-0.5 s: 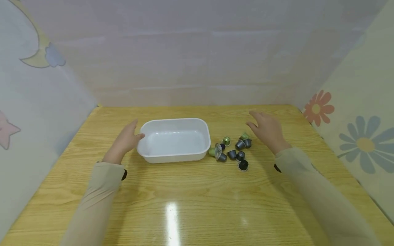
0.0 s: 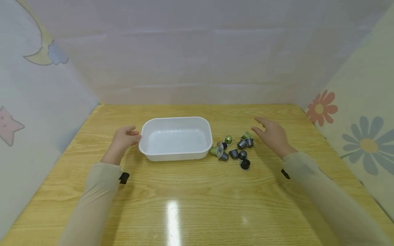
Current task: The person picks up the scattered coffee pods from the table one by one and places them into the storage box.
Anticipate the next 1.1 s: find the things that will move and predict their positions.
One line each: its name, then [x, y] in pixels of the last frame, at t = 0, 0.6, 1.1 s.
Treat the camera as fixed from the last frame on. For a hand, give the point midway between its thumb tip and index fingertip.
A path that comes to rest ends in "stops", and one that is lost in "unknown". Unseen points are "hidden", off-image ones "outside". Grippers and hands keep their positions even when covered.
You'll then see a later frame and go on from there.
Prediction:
right hand: [258, 123] [259, 126] [253, 130]

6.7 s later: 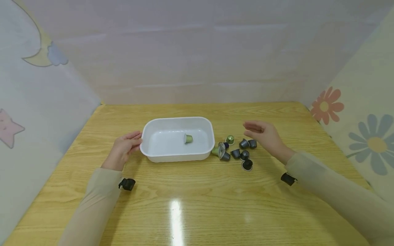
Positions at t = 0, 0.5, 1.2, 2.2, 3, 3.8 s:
dark gray coffee pod: [252, 143] [252, 143] [252, 143] [253, 143] [259, 139] [248, 135]
right hand: [249, 127] [257, 134] [258, 139] [254, 143] [260, 138] [250, 133]

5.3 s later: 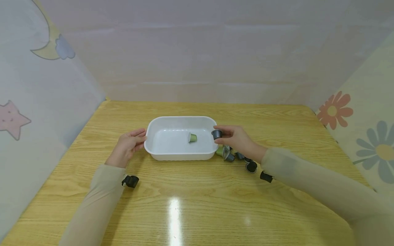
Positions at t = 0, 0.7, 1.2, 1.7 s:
dark gray coffee pod: [217, 135] [206, 136] [201, 138] [203, 147]
right hand: [219, 134] [207, 137] [201, 139] [205, 138]

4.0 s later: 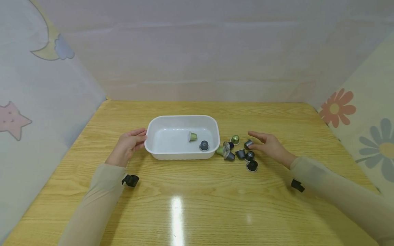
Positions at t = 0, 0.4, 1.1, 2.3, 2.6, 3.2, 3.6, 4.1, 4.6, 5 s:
dark gray coffee pod: [249, 144] [249, 144] [249, 143] [245, 132] [239, 130] [227, 125] [220, 123] [208, 126] [200, 128] [195, 129]
right hand: [253, 139] [252, 141] [251, 143] [246, 132] [241, 129] [230, 125] [222, 123] [211, 126] [201, 128] [197, 130]

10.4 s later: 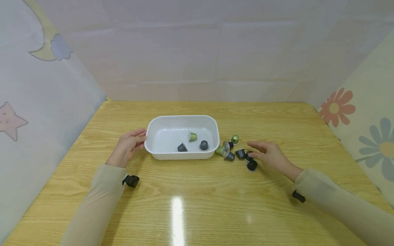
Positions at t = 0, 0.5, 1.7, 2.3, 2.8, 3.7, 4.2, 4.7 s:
dark gray coffee pod: [249, 156] [249, 156] [251, 150] [247, 144] [241, 140] [225, 131] [219, 128] [214, 126]
right hand: [253, 150] [253, 151] [254, 148] [250, 141] [243, 137] [228, 129] [222, 125] [217, 123]

